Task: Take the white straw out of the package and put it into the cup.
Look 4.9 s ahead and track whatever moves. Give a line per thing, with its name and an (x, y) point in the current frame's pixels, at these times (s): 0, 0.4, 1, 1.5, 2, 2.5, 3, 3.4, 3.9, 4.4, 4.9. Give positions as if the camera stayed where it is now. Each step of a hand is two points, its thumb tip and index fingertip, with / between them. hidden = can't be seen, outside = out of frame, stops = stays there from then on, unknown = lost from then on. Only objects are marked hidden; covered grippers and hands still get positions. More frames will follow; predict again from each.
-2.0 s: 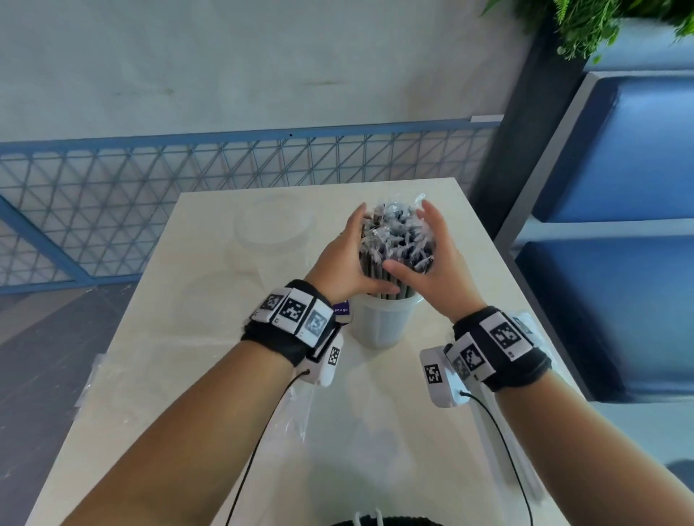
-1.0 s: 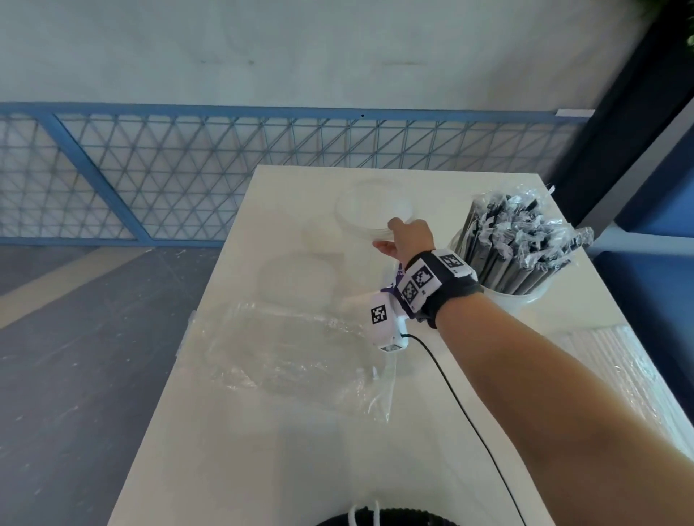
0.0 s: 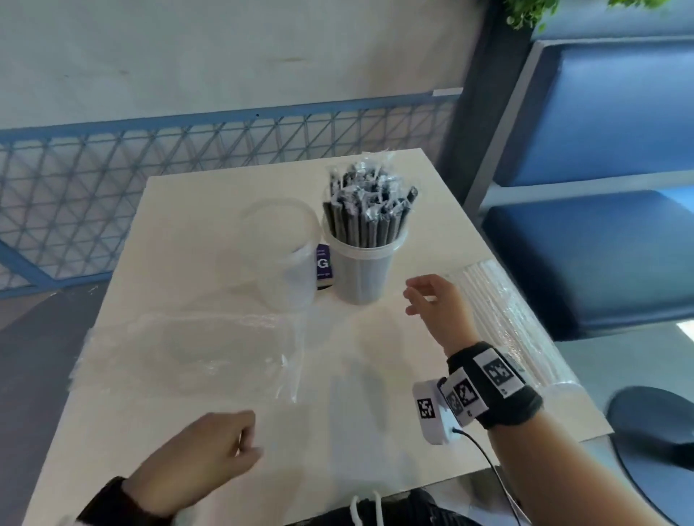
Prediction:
clear plastic package of white straws: (516, 328) (498, 326) (501, 316) (498, 303) (409, 335) (239, 318) (174, 329) (187, 312) (182, 307) (160, 313) (163, 335)

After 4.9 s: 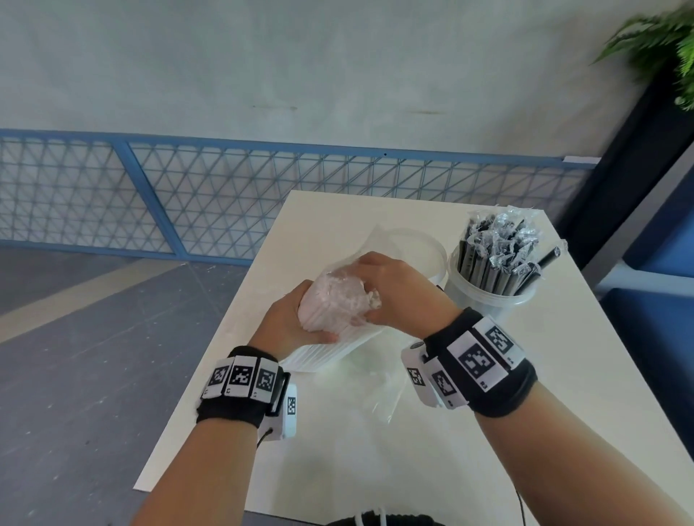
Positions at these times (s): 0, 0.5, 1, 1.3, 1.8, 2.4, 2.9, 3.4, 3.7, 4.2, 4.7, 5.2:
clear plastic package of white straws: (332, 317) (328, 317) (333, 316) (336, 305) (339, 316) (339, 313) (340, 312) (346, 313) (350, 308) (348, 302) (346, 307) (345, 308)
bunch of white wrapped straws: hidden hidden (354, 281) (355, 263) (366, 266) (380, 227) (394, 208) (426, 184) (464, 163) (502, 109) (419, 253) (440, 252)
left hand: (344, 340)/(329, 293) (344, 335)/(329, 292) (347, 327)/(330, 292) (337, 315)/(322, 281) (357, 325)/(339, 285) (344, 314)/(329, 282) (348, 310)/(332, 278) (354, 304)/(339, 279) (354, 300)/(340, 280) (345, 292)/(332, 275) (350, 297)/(331, 274) (351, 302)/(333, 274)
right hand: (355, 313)/(334, 274) (341, 308)/(326, 273) (352, 284)/(345, 262) (365, 244)/(374, 205) (347, 260)/(363, 257) (362, 209)/(372, 203) (350, 233)/(360, 227) (367, 220)/(374, 224) (408, 180)/(417, 185) (437, 143)/(462, 133) (404, 223)/(422, 214) (343, 298)/(377, 251)

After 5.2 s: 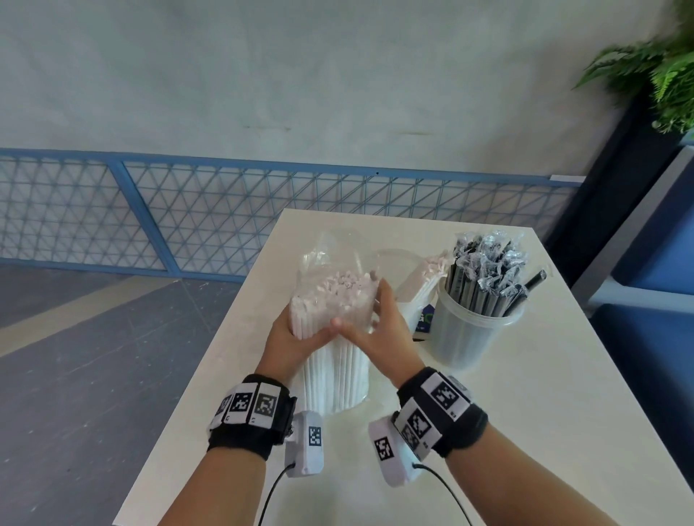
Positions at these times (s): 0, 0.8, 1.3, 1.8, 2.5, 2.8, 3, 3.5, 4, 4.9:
bunch of white wrapped straws: hidden hidden hidden (343, 315) (352, 305) (364, 274) (368, 275) (373, 263) (409, 226) (450, 194)
right hand: (332, 322)/(366, 273) (346, 291)/(353, 300) (352, 315)/(363, 285) (337, 311)/(350, 279) (353, 252)/(371, 240) (349, 223)/(361, 213) (340, 289)/(353, 263) (335, 266)/(360, 244) (369, 222)/(395, 219) (398, 209)/(420, 204)

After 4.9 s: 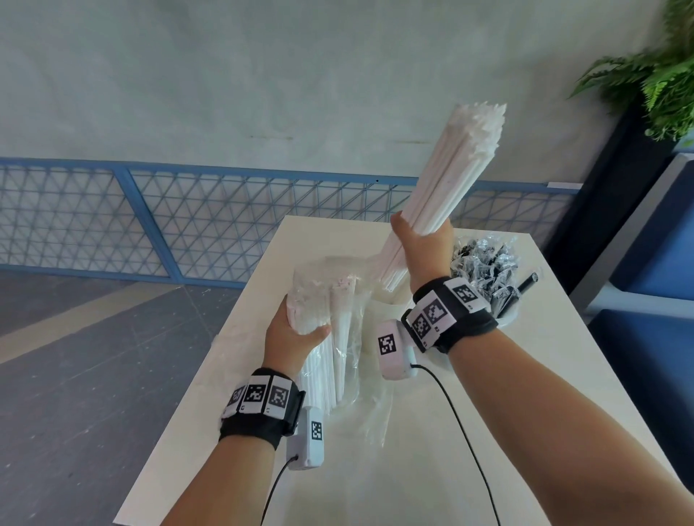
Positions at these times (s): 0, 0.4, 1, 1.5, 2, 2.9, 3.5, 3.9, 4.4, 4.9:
clear plastic package of white straws: (327, 336) (325, 333) (328, 333) (328, 338) (327, 335) (328, 347) (329, 351) (327, 349) (329, 344) (330, 343)
bunch of white wrapped straws: (436, 197) (409, 225) (391, 283) (395, 284) (398, 278) stops
bunch of white wrapped straws: hidden hidden hidden hidden hidden hidden (347, 329) (354, 318) (358, 290) (389, 255)
left hand: (329, 327)/(309, 297) (328, 327)/(308, 295) (329, 327)/(306, 295) (330, 331)/(309, 299) (329, 331)/(307, 298) (333, 338)/(313, 302) (335, 341)/(319, 304) (337, 337)/(323, 308) (339, 333)/(324, 304) (340, 334)/(324, 299)
right hand: (393, 213)/(414, 209) (382, 238)/(406, 223) (373, 275)/(398, 248) (386, 279)/(390, 266) (385, 246)/(389, 238) (333, 319)/(343, 283) (323, 324)/(329, 296) (335, 283)/(349, 266) (338, 274)/(359, 255) (368, 235)/(379, 238)

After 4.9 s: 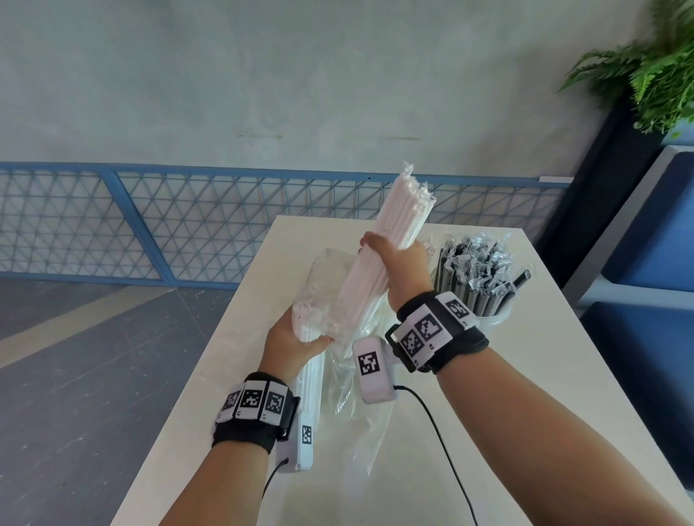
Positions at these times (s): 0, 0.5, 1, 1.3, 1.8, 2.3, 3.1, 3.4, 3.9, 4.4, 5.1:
clear plastic package of white straws: (323, 345) (322, 347) (320, 337) (315, 326) (320, 328) (319, 326) (321, 324) (320, 326) (318, 328) (319, 332) (319, 336)
bunch of white wrapped straws: (381, 255) (376, 252) (421, 208) (423, 176) (383, 253) (383, 265) (384, 266) (391, 249) (380, 271) (385, 268) (386, 266)
left hand: (333, 336)/(316, 301) (329, 335)/(314, 303) (321, 327)/(305, 299) (316, 316)/(299, 294) (324, 321)/(304, 300) (322, 323)/(302, 303) (322, 320)/(302, 302) (321, 321)/(304, 301) (321, 323)/(302, 304) (322, 325)/(303, 303) (330, 328)/(313, 299)
right hand: (359, 236)/(370, 238) (344, 262)/(359, 252) (395, 197)/(402, 197) (390, 178)/(403, 174) (373, 221)/(391, 200) (353, 274)/(406, 225) (372, 264)/(380, 261) (385, 232)/(393, 235) (363, 276)/(385, 239) (373, 243)/(393, 220) (349, 286)/(350, 274)

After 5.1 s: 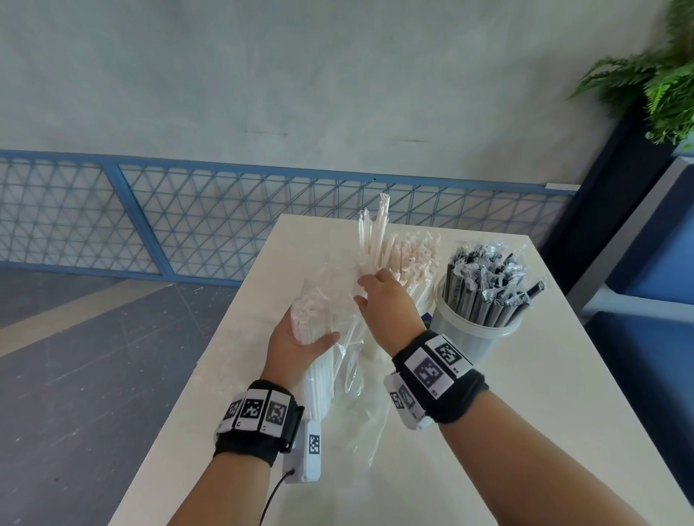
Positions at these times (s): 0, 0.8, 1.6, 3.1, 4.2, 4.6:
clear plastic package of white straws: (325, 342) (332, 347) (331, 354) (316, 345) (312, 337) (311, 341)
bunch of white wrapped straws: hidden hidden (339, 340) (443, 219) (391, 272) (390, 276)
left hand: (337, 334)/(320, 304) (344, 347)/(327, 310) (362, 363)/(320, 283) (322, 337)/(302, 306) (318, 313)/(292, 294) (303, 318)/(282, 303)
right hand: (358, 291)/(359, 279) (343, 311)/(341, 308) (318, 328)/(323, 313) (418, 193)/(448, 181) (373, 299)/(413, 255) (390, 363)/(389, 351)

